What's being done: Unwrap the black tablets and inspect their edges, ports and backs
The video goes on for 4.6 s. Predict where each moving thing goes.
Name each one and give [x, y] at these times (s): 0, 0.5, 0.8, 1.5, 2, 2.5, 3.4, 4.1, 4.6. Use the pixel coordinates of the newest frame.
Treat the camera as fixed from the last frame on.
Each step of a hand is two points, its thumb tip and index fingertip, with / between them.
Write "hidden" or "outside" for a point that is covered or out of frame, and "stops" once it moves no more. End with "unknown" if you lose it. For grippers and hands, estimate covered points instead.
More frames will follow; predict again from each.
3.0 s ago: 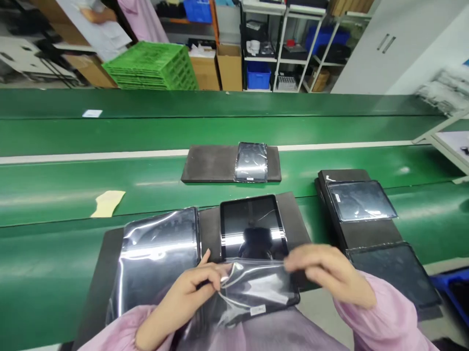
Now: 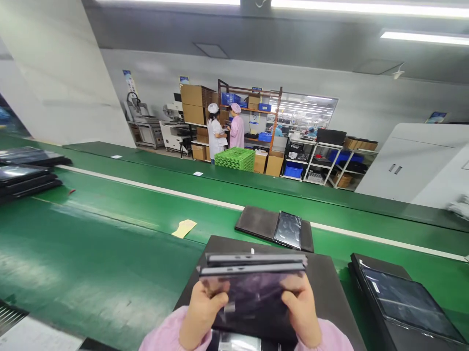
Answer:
black tablet in clear film: [256, 261] [283, 279] [287, 295] [303, 289] [281, 290] [278, 276] [280, 281] [283, 299] [299, 283]
black tablet in clear film: [253, 297] [283, 291] [288, 309] [280, 298] [274, 293] [272, 282] [273, 289] [275, 305] [291, 297]
left hand: [228, 293]/[226, 287] [259, 299]/[263, 275] [259, 310]/[268, 288] [259, 250]/[264, 258] [272, 236]/[274, 228] [273, 237]/[275, 229] [275, 247]/[276, 227] [276, 259]/[273, 237] [285, 272]/[297, 248]
right hand: [278, 292]/[280, 274] [305, 302]/[298, 264] [304, 306]/[299, 283] [295, 286]/[285, 262] [278, 238]/[277, 235] [275, 234]/[275, 232] [277, 245]/[275, 231] [281, 270]/[285, 244] unknown

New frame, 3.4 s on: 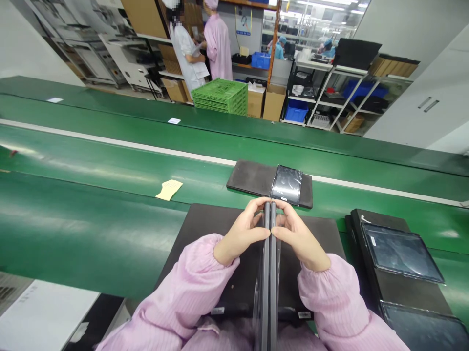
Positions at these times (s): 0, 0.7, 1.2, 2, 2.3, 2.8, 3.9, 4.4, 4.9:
black tablet in clear film: [273, 278] [277, 301] [307, 342] [285, 263] [284, 261] [310, 273] [282, 282] [281, 253] [287, 255]
black tablet in clear film: [265, 278] [266, 301] outside [275, 262] [275, 260] [296, 278] [274, 281] [274, 253] [277, 255]
left hand: [269, 230]/[271, 201] [270, 249]/[267, 215] [281, 313]/[307, 267] [270, 185]/[289, 183] [271, 181]/[291, 183] [285, 273]/[289, 217] [273, 191]/[284, 186] [271, 184]/[281, 182] [276, 200]/[277, 192]
right hand: [271, 228]/[270, 204] [276, 264]/[284, 223] unknown

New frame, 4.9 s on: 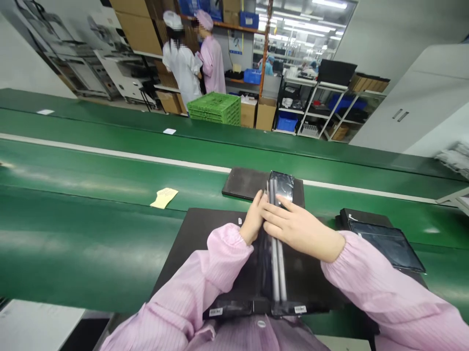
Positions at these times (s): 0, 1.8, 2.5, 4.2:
black tablet in clear film: [280, 249] [270, 245] [321, 244] [423, 309]
black tablet in clear film: [271, 249] [263, 247] [210, 244] [262, 248]
left hand: [269, 200]/[269, 194] [245, 286]/[249, 265] [206, 263]/[201, 245] [242, 273]/[245, 260]

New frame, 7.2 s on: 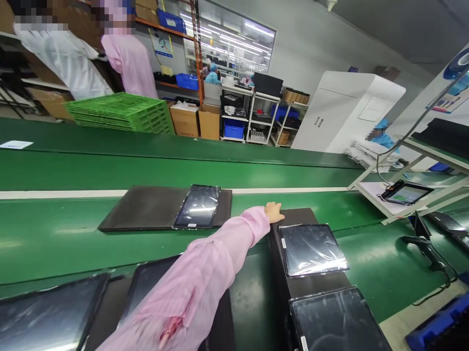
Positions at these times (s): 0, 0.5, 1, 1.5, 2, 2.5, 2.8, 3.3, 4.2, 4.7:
black tablet in clear film: [48, 317] [48, 317] [48, 317] outside outside outside outside outside outside outside
black tablet in clear film: [150, 288] [150, 288] [150, 288] [150, 288] [150, 288] [150, 288] [150, 288] [150, 288] [148, 334] [152, 325]

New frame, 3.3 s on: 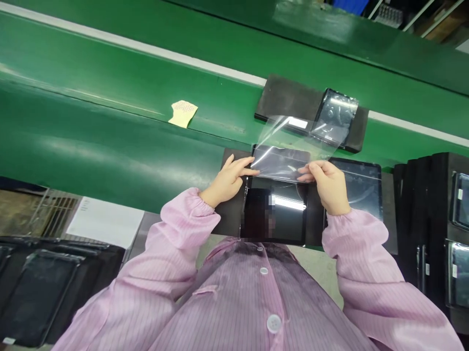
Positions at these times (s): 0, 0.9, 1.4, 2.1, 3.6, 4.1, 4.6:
black tablet in clear film: [277, 195] [311, 198] [311, 198] [311, 198] [277, 171] [308, 182] hidden
black tablet in clear film: [357, 200] [365, 212] [378, 210] [366, 212] hidden hidden outside
left hand: [238, 178]/[256, 159] [336, 226]/[341, 208] [330, 224]/[330, 215] [315, 189]/[336, 176] [260, 192]/[254, 174] [308, 196]/[288, 184] [418, 303]/[352, 194]
right hand: [310, 164]/[305, 168] [375, 169]/[371, 173] [410, 244]/[395, 241] [400, 177]/[386, 182] unknown

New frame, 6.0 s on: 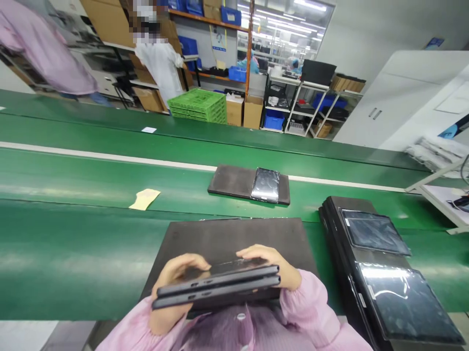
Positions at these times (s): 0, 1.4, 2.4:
black tablet in clear film: [216, 292] [236, 261] [236, 271]
black tablet in clear film: [218, 278] [244, 258] [244, 268]
left hand: [197, 285]/[195, 260] [236, 210]/[237, 202] [238, 217]/[236, 202]
right hand: [250, 298]/[243, 264] [240, 209]/[240, 203] [239, 217]/[239, 203]

